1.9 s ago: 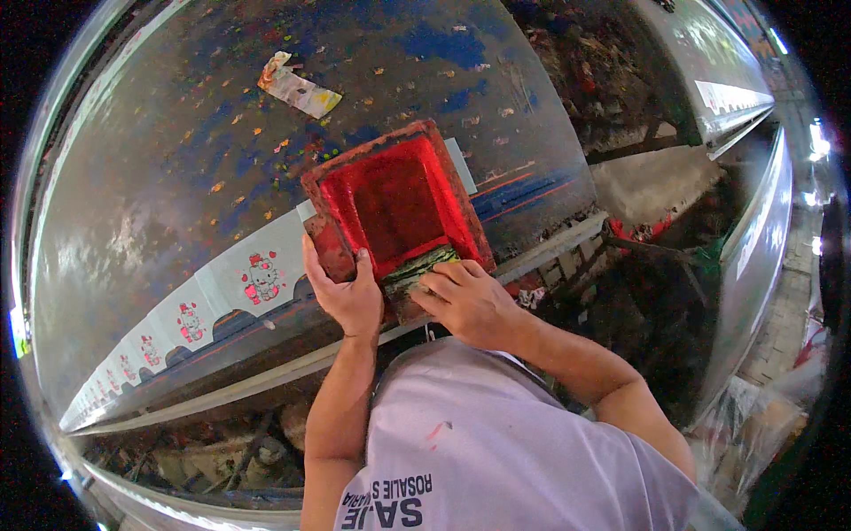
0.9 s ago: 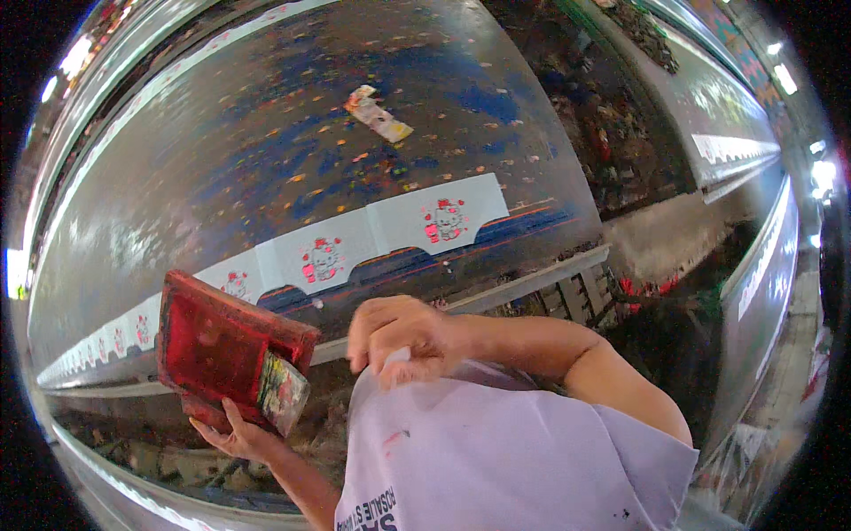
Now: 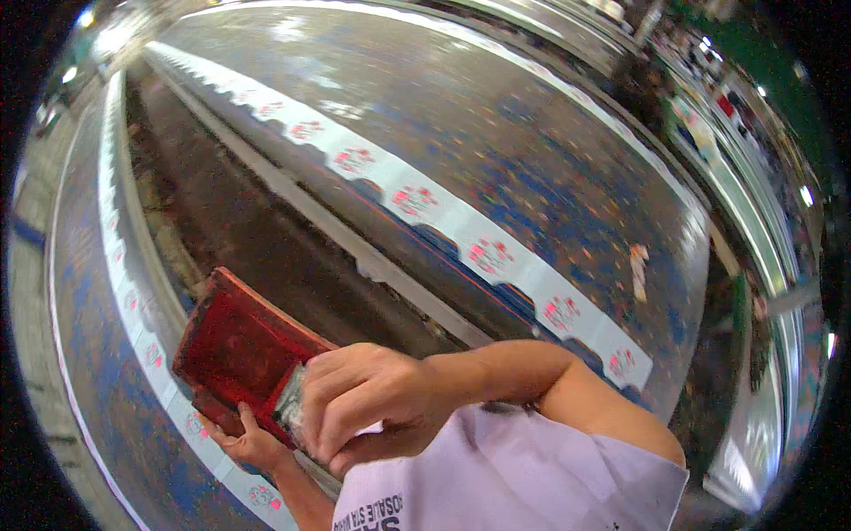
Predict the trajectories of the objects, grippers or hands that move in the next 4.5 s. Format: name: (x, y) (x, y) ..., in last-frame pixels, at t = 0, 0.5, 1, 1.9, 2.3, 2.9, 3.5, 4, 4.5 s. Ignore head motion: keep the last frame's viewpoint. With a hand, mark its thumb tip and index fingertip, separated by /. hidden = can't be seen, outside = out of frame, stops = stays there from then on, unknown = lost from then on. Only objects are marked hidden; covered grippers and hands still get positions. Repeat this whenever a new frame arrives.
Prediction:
red-stained wooden screen printing frame: (250, 356) (209, 364) (207, 434) outside outside outside outside outside outside
paint-smeared squeegee: (294, 402) (263, 393) (251, 423) outside (455, 524) (513, 530) outside outside outside
left hand: (241, 403)/(202, 405) (212, 414)/(181, 431) (233, 468)/(225, 506) outside outside outside/(596, 530) outside outside outside
right hand: (339, 479)/(339, 453) (287, 317)/(280, 315) (199, 340)/(197, 335) (323, 500)/(332, 518) outside outside outside outside outside

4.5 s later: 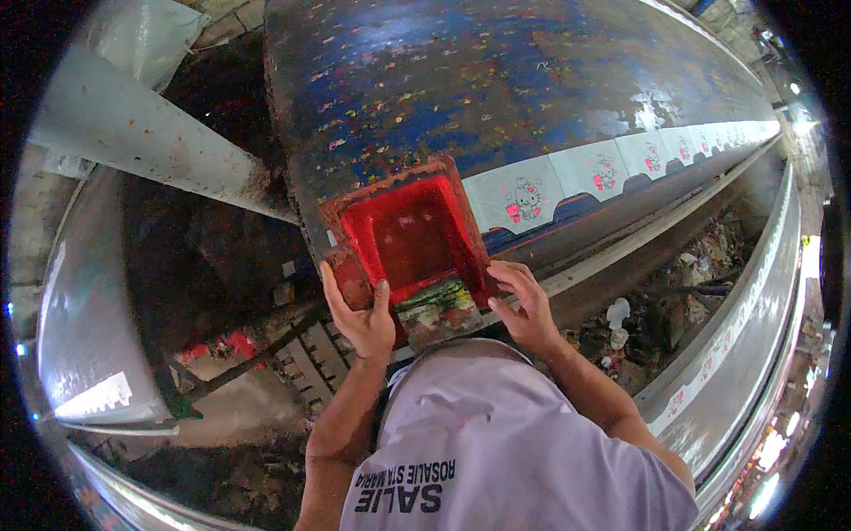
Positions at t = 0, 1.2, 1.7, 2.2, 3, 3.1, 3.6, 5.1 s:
red-stained wooden screen printing frame: (412, 246) (417, 249) (413, 244) (416, 245) (415, 252) (415, 252) (416, 248) (512, 211)
paint-smeared squeegee: (437, 308) (434, 304) (427, 305) (430, 298) (408, 243) (414, 270) (432, 306) (547, 260)
left hand: (382, 281)/(323, 262) (386, 273)/(331, 248) (385, 274)/(331, 248) (380, 274)/(331, 250) (377, 276)/(338, 251) (377, 275)/(336, 251) (375, 278)/(329, 247) (475, 240)/(435, 207)
right hand: (492, 302)/(489, 268) (455, 333)/(434, 313) (441, 320)/(427, 299) (441, 324)/(424, 303) (426, 251)/(407, 239) (431, 276)/(412, 262) (457, 328)/(448, 304) (565, 291)/(558, 272)

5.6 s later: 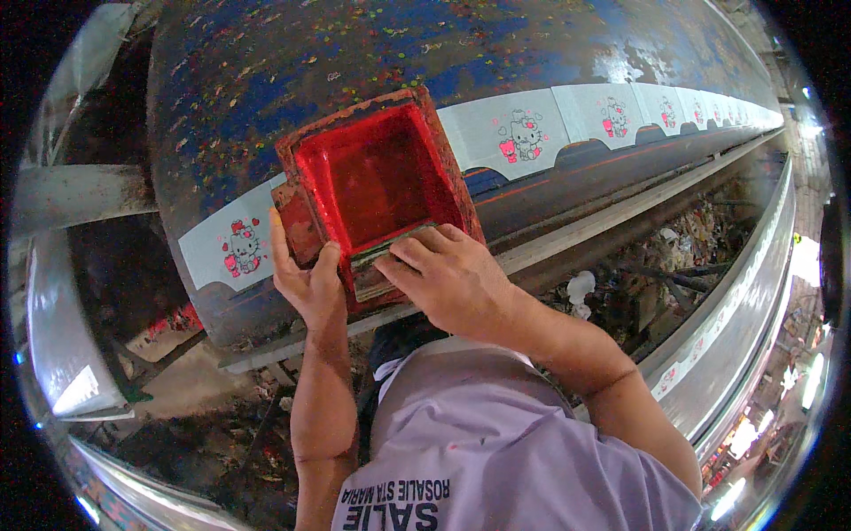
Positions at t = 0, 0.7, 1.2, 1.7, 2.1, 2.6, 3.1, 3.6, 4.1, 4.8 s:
red-stained wooden screen printing frame: (382, 192) (380, 196) (379, 194) (383, 192) (455, 161) (518, 146) (511, 149) (509, 147) (511, 147) (517, 153)
paint-smeared squeegee: (394, 262) (362, 178) (381, 218) (398, 264) (477, 239) (539, 215) (543, 209) (543, 209) (546, 207) (506, 111)
left hand: (331, 245)/(278, 207) (333, 238)/(284, 207) (335, 233)/(290, 203) (337, 234)/(282, 201) (400, 205)/(341, 164) (468, 183)/(416, 140) (469, 185)/(416, 142) (472, 186)/(417, 142) (466, 185)/(417, 142) (470, 174)/(426, 142)
right hand: (403, 290)/(390, 267) (387, 190)/(360, 169) (405, 231)/(378, 213) (425, 300)/(405, 277) (521, 247)/(529, 218) (581, 227)/(587, 202) (555, 248)/(540, 223) (556, 228)/(538, 202) (551, 236)/(538, 213) (532, 118)/(501, 104)

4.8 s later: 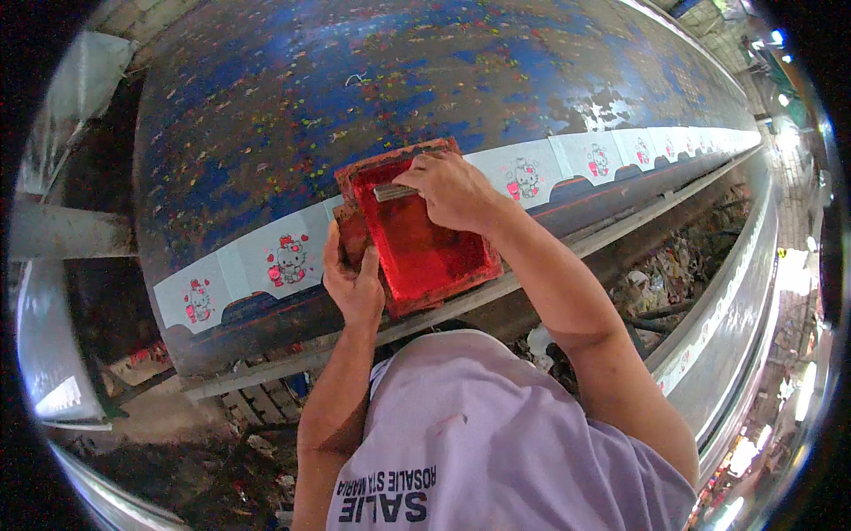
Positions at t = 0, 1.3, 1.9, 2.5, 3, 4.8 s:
red-stained wooden screen printing frame: (418, 226) (494, 190) (522, 187) (511, 190) (513, 189) (556, 173)
paint-smeared squeegee: (403, 189) (512, 250) (535, 241) (538, 232) (535, 229) (571, 230)
left hand: (373, 248)/(336, 221) (454, 220)/(411, 185) (477, 216)/(438, 180) (479, 216)/(441, 183) (484, 216)/(444, 184) (520, 205)/(490, 166)
right hand: (427, 193)/(399, 182) (550, 244)/(551, 236) (571, 245)/(579, 238) (549, 251)/(533, 231) (550, 248)/(532, 230) (594, 234)/(597, 214)

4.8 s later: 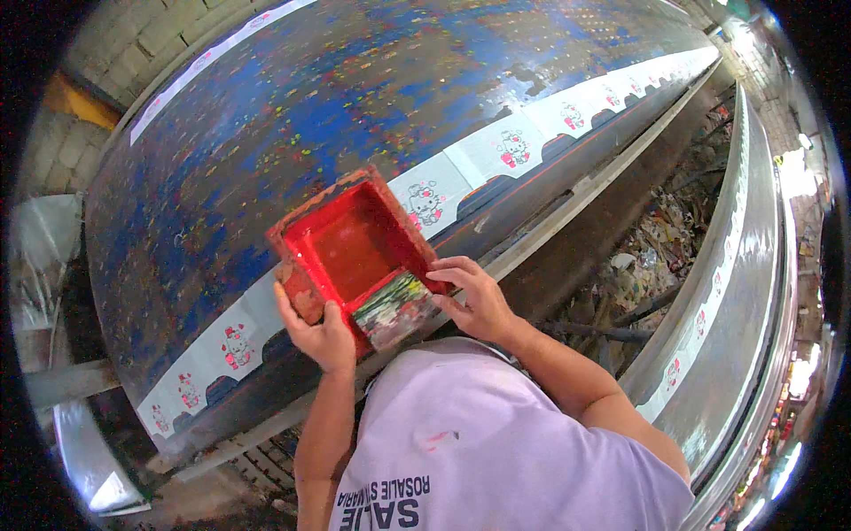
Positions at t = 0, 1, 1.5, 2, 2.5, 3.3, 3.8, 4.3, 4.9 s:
red-stained wooden screen printing frame: (355, 252) (421, 211) (422, 211) (425, 210) (425, 215) (422, 213) (435, 194) (506, 153) (512, 151)
paint-smeared squeegee: (395, 309) (457, 253) (451, 249) (462, 255) (411, 190) (444, 249) (471, 248) (538, 196) (548, 190)
left hand: (328, 302)/(276, 282) (392, 252)/(341, 233) (395, 249)/(347, 230) (396, 247)/(348, 231) (390, 244)/(350, 232) (393, 244)/(347, 232) (405, 244)/(353, 222) (481, 188)/(434, 168) (486, 189)/(439, 168)
right hand: (436, 301)/(430, 277) (478, 278)/(460, 263) (469, 258)/(445, 245) (479, 272)/(455, 259) (433, 191)/(410, 184) (460, 256)/(435, 244) (502, 239)/(497, 212) (566, 189)/(562, 170) (572, 199)/(567, 177)

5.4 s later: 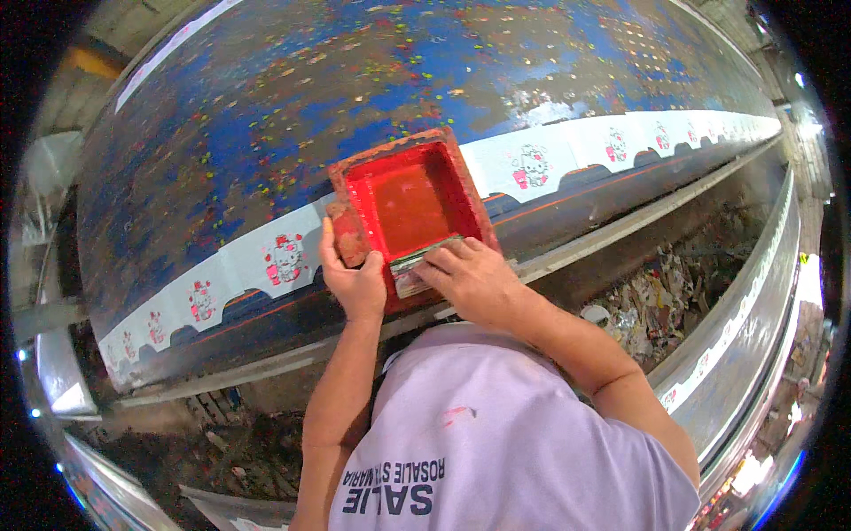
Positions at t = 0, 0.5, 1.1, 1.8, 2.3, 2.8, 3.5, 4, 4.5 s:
red-stained wooden screen printing frame: (414, 214) (414, 213) (417, 219) (415, 212) (510, 174) (529, 175) (520, 179) (521, 177) (528, 181)
paint-smeared squeegee: (425, 267) (423, 232) (407, 204) (425, 275) (529, 235) (548, 231) (546, 222) (536, 190) (515, 146)
left hand: (375, 247)/(328, 216) (379, 242)/(337, 214) (377, 238)/(339, 214) (372, 248)/(326, 215) (469, 207)/(422, 170) (483, 206)/(440, 169) (480, 199)/(439, 173) (482, 202)/(447, 170) (484, 202)/(449, 172)
right hand: (438, 290)/(419, 269) (446, 252)/(420, 233) (440, 213)/(408, 201) (451, 305)/(444, 278) (564, 241)/(567, 219) (583, 240)/(586, 220) (562, 239)/(545, 222) (551, 210)/(532, 192) (536, 158)/(515, 143)

